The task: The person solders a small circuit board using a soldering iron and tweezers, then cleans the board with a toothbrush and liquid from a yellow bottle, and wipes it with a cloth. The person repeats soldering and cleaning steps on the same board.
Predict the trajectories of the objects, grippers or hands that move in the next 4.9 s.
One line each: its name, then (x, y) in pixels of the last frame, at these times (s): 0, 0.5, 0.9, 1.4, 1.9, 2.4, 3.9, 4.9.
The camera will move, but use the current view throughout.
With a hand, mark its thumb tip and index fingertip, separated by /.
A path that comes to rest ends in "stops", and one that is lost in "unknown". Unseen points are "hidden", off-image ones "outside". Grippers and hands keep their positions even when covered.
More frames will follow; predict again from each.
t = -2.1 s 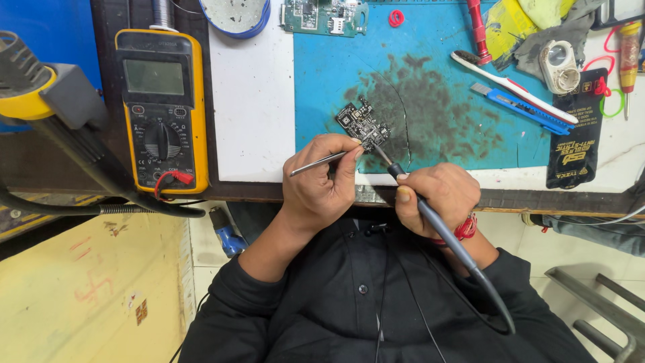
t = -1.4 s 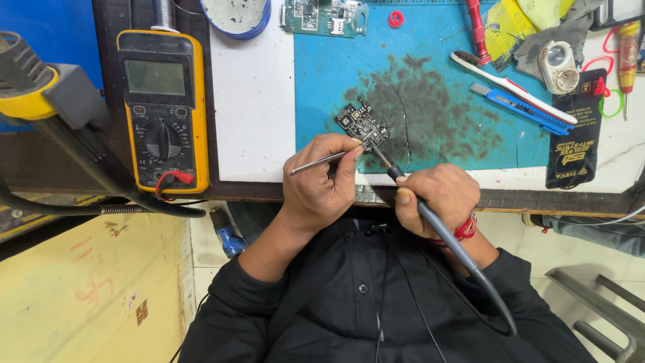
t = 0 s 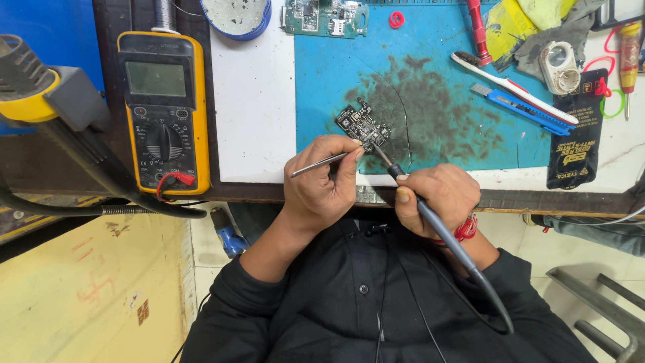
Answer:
grey soldering iron: (422, 207) (422, 206) (422, 202) (414, 197) (416, 187) (412, 188) (376, 188) (362, 197)
metal tweezers: (326, 161) (324, 161) (322, 156) (315, 149) (312, 139) (301, 138) (269, 142) (250, 147)
left hand: (359, 150)/(351, 149) (357, 147)/(349, 146) (355, 142)/(346, 140) (350, 135)/(341, 134) (349, 125)/(340, 122) (335, 126)/(326, 122) (301, 128)/(293, 124) (284, 134)/(275, 130)
right hand: (399, 186)/(409, 181) (397, 183)/(407, 178) (395, 178)/(404, 173) (390, 172)/(400, 167) (390, 164)/(402, 157) (381, 163)/(392, 156) (352, 165)/(361, 160) (336, 172)/(347, 166)

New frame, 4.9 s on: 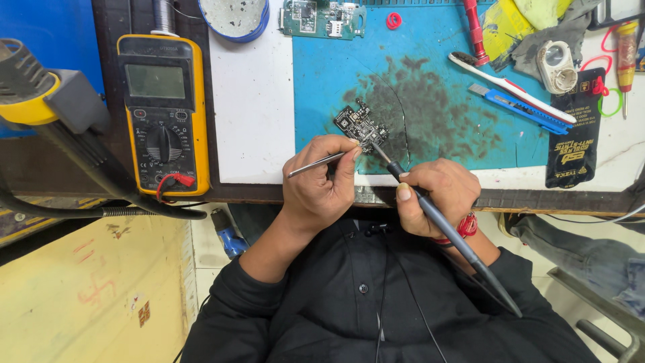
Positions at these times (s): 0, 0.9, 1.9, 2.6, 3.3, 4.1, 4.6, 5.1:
grey soldering iron: (426, 207) (423, 208) (420, 215) (414, 218) (409, 220) (402, 225) (392, 230) (403, 189)
metal tweezers: (324, 161) (320, 163) (315, 169) (303, 170) (296, 171) (283, 174) (270, 178) (307, 168)
small black circuit board: (361, 126) (361, 126) (361, 126) (361, 126) (361, 126) (361, 126) (361, 126) (347, 149)
left hand: (355, 149)/(349, 146) (352, 150)/(346, 147) (346, 154)/(340, 152) (337, 157)/(330, 154) (330, 157)/(323, 154) (318, 160)/(308, 157) (306, 164)/(295, 161) (337, 154)/(330, 148)
right hand: (400, 183)/(411, 178) (397, 186)/(409, 181) (394, 190)/(404, 186) (386, 192)/(397, 189) (382, 194)/(394, 192) (374, 199)/(385, 196) (364, 205)/(375, 202) (387, 166)/(382, 149)

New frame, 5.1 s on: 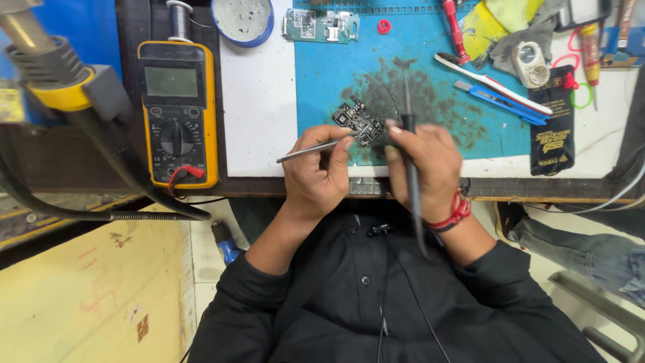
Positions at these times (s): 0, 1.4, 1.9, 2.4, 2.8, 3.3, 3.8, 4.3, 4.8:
grey soldering iron: (411, 166) (440, 181) (438, 182) (434, 184) (434, 184) (433, 183) (431, 184) stops
right hand: (395, 146)/(391, 126) (401, 156)/(407, 156) (398, 157)/(406, 158) (395, 160)/(404, 160) (394, 159)/(404, 159) (394, 160)/(403, 159) stops

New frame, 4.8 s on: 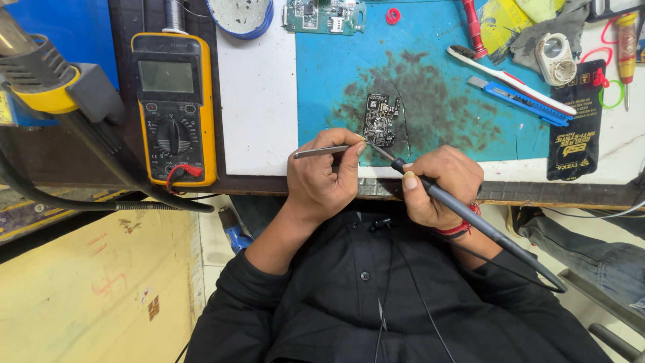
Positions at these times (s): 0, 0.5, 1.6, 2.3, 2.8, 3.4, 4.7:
grey soldering iron: (443, 196) (444, 197) (442, 198) (442, 200) (442, 200) (471, 196) hidden
metal tweezers: (329, 149) (330, 151) (328, 153) (329, 155) (330, 155) (331, 157) (278, 222)
left hand: (362, 142)/(354, 140) (363, 144)/(356, 143) (363, 144)/(355, 143) (361, 145)/(353, 144) (362, 146)/(354, 145) (366, 150)/(359, 147) (289, 229)/(295, 227)
right hand: (405, 170)/(415, 169) (408, 170)/(417, 171) (407, 171)/(417, 172) (406, 172)/(415, 171) (406, 173)/(416, 172) (442, 166)/(447, 159) unknown

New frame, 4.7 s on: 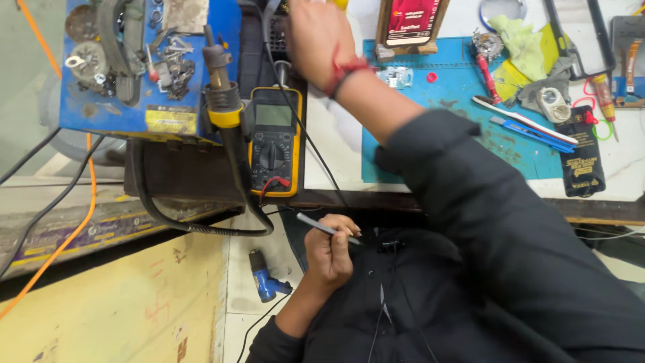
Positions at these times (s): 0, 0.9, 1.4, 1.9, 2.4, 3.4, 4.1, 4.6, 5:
metal tweezers: (329, 229) (455, 112) (446, 117) stops
small black circuit board: hidden (424, 154) (419, 142) (416, 140) (416, 140) (416, 140) (416, 140) (419, 143) (419, 147)
white and red toothbrush: (524, 120) (502, 118) (495, 128) (493, 130) (463, 182) (452, 191) (463, 170) (483, 174) (479, 180)
yellow squeeze bottle: (340, 3) (340, 3) (340, 3) (330, 1) (392, 78) (387, 107) outside (331, 15) (331, 15)
left hand: (343, 228)/(346, 229) (415, 172)/(429, 126) (419, 160)/(410, 127) (336, 18)/outside (386, 87)/(380, 57) (382, 109)/(390, 95) (330, 5)/outside (411, 157)/(420, 124) (408, 156)/(415, 133)

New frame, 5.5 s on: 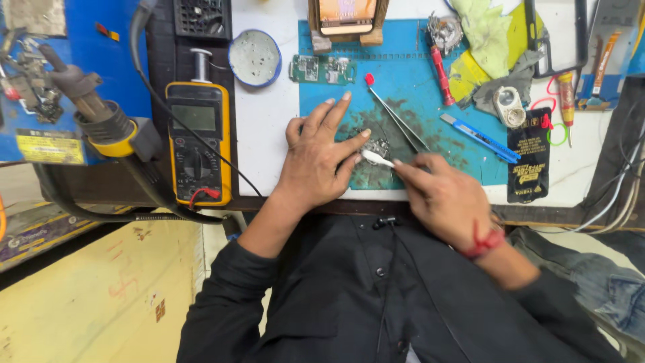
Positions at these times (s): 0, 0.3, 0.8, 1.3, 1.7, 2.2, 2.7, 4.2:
metal tweezers: (398, 119) (398, 119) (398, 119) (398, 119) (398, 110) (407, 100) stops
white and red toothbrush: (420, 175) (423, 177) (419, 173) (445, 187) (433, 146) (434, 160) (418, 161) (423, 162)
right hand: (406, 182)/(396, 165) (410, 184)/(400, 168) (407, 181)/(400, 167) (430, 184)/(428, 171) (416, 145)/(411, 131) (408, 160)/(394, 144) (396, 163)/(379, 150) (399, 165)/(383, 154)

